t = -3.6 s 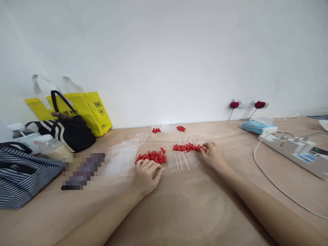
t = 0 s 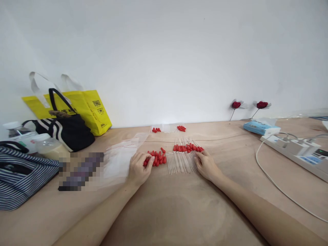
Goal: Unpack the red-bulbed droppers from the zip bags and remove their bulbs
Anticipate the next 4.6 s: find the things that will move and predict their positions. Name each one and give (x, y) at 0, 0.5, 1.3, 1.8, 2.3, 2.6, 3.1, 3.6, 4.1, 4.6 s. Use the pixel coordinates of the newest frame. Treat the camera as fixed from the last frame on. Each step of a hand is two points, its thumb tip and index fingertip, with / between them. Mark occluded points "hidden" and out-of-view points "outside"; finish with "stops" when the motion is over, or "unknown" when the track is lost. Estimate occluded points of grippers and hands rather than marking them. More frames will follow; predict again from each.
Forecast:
clear dropper tube: hidden (194, 144) (171, 169) (178, 169) (179, 174) (179, 175) (200, 154) (200, 161) hidden hidden
red dropper bulb: hidden (198, 149) (168, 163) (173, 170) (173, 175) (173, 176) (141, 146) stops
left hand: (153, 158)/(152, 161) (164, 173)/(163, 175) (170, 166)/(171, 171) (172, 171)/(174, 169) (172, 174)/(173, 176) (170, 174)/(174, 176) (146, 147)/(146, 147) (146, 145)/(142, 152) (145, 146)/(143, 151) (145, 145)/(144, 148)
right hand: (196, 157)/(194, 158) (194, 149)/(195, 150) (172, 175)/(171, 175) (180, 170)/(173, 166) (182, 174)/(177, 173) (182, 175)/(177, 173) (203, 157)/(196, 153) (206, 160)/(199, 159) (202, 155)/(199, 156) (202, 150)/(201, 149)

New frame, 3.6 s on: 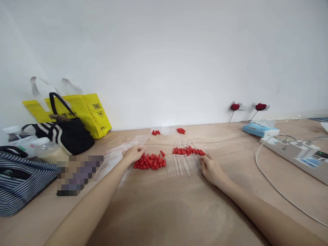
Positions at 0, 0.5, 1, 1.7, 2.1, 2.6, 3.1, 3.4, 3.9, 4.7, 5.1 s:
clear dropper tube: hidden hidden (198, 147) (200, 141) (170, 153) (176, 174) (178, 175) (177, 176) (191, 152) (193, 164) hidden
red dropper bulb: hidden hidden (203, 152) (205, 146) (176, 164) (170, 174) (172, 176) (171, 176) (162, 165) (136, 158) hidden
left hand: (146, 148)/(142, 155) (145, 149)/(143, 154) (144, 148)/(143, 151) (161, 170)/(163, 171) (178, 163)/(182, 169) (170, 174)/(173, 173) (171, 175)/(172, 175) (168, 175)/(170, 178) (160, 169)/(165, 163) (141, 156)/(141, 158) (152, 165)/(153, 165)
right hand: (206, 163)/(199, 162) (202, 158)/(199, 159) (202, 152)/(201, 151) (205, 151)/(203, 146) (180, 169)/(177, 167) (178, 175)/(173, 166) (182, 176)/(175, 175) (182, 177)/(176, 177) (195, 160)/(189, 153) (195, 163)/(192, 163) (200, 153)/(198, 153)

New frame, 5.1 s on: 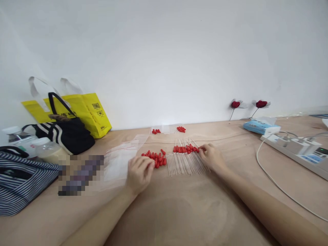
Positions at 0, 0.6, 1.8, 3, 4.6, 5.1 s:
clear dropper tube: (195, 145) (199, 141) (181, 171) (186, 167) hidden hidden
red dropper bulb: (200, 149) (203, 145) (176, 172) (162, 169) hidden hidden
left hand: (152, 163)/(153, 164) (169, 179)/(170, 181) (175, 173)/(178, 169) (162, 171)/(165, 172) (171, 181)/(169, 185) (171, 181)/(169, 184)
right hand: (201, 151)/(199, 151) (199, 145)/(198, 148) (183, 172)/(175, 168) (190, 169)/(183, 164) unknown

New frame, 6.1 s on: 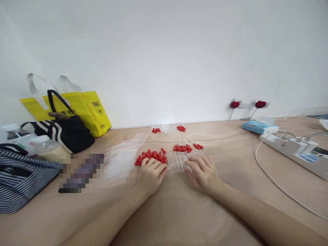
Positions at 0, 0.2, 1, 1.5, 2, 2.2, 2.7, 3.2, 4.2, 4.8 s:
clear dropper tube: (177, 163) (176, 171) (177, 175) (187, 162) (200, 157) (198, 160) hidden hidden hidden hidden
red dropper bulb: (166, 166) (170, 172) (172, 175) (164, 164) (156, 150) hidden hidden hidden hidden hidden
clear dropper tube: (195, 143) (195, 143) (195, 143) (195, 143) (195, 143) (195, 143) (197, 141) (195, 129) (178, 170) (176, 175)
red dropper bulb: (201, 147) (201, 147) (201, 147) (201, 147) (201, 147) (201, 147) (202, 144) (199, 137) (173, 171) (171, 175)
left hand: (168, 167)/(167, 169) (172, 171)/(172, 173) (169, 173)/(172, 176) (163, 166)/(166, 166) (164, 149)/(162, 149) (170, 163)/(168, 162) (171, 180)/(171, 182) (171, 177)/(173, 178) (173, 171)/(175, 168) (166, 173)/(170, 175)
right hand: (186, 170)/(182, 164) (179, 173)/(173, 165) (184, 175)/(179, 174) (192, 166)/(187, 162) (204, 158)/(197, 152) (202, 159)/(196, 157) (201, 145)/(200, 146) (197, 139)/(196, 143) (181, 169)/(175, 166) (183, 173)/(179, 173)

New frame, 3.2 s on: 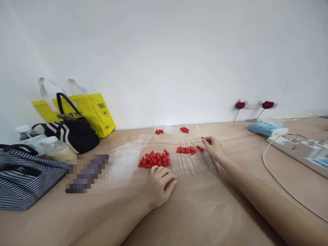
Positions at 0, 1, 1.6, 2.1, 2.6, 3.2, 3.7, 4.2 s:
clear dropper tube: (199, 131) (182, 173) (180, 178) (197, 156) (197, 164) hidden hidden hidden
red dropper bulb: (203, 139) (176, 174) (175, 179) (147, 154) (143, 157) hidden hidden hidden
red-bulbed dropper: (198, 147) (198, 147) (198, 147) (198, 147) (198, 147) (198, 147) (196, 150) (181, 176)
left hand: (175, 180)/(176, 181) (176, 173)/(178, 171) (169, 175)/(174, 177) (148, 157)/(151, 151) (149, 153)/(147, 149) (156, 153)/(152, 154) (166, 161)/(167, 156) (178, 175)/(176, 177)
right hand: (200, 141)/(200, 145) (184, 171)/(178, 168) (187, 175)/(182, 176) (201, 162)/(192, 150) (200, 164)/(194, 162) (198, 147)/(201, 149) (196, 151)/(196, 151) (188, 175)/(183, 174)

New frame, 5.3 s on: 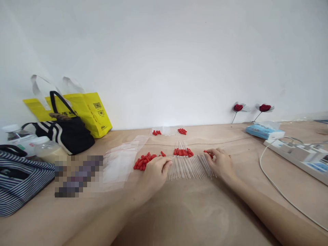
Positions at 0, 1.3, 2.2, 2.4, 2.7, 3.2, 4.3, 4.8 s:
red-bulbed dropper: (208, 153) (208, 158) (209, 158) (209, 158) (209, 158) (209, 158) (203, 157) (191, 147)
clear dropper tube: hidden (180, 144) (180, 172) (181, 172) (178, 175) (189, 163) (198, 164) hidden
red dropper bulb: hidden hidden (170, 172) (172, 173) (173, 176) (161, 169) (147, 159) hidden
left hand: (169, 161)/(172, 165) (193, 151)/(187, 150) (168, 173)/(167, 173) (171, 175)/(171, 172) (172, 176)/(174, 177) (158, 170)/(161, 167) (153, 155)/(154, 155) (166, 174)/(167, 176)
right hand: (206, 154)/(206, 154) (211, 150)/(210, 157) (185, 172)/(182, 164) (184, 173)/(180, 169) (184, 175)/(181, 175) (194, 168)/(189, 163) (199, 156)/(198, 158) (191, 149)/(193, 152)

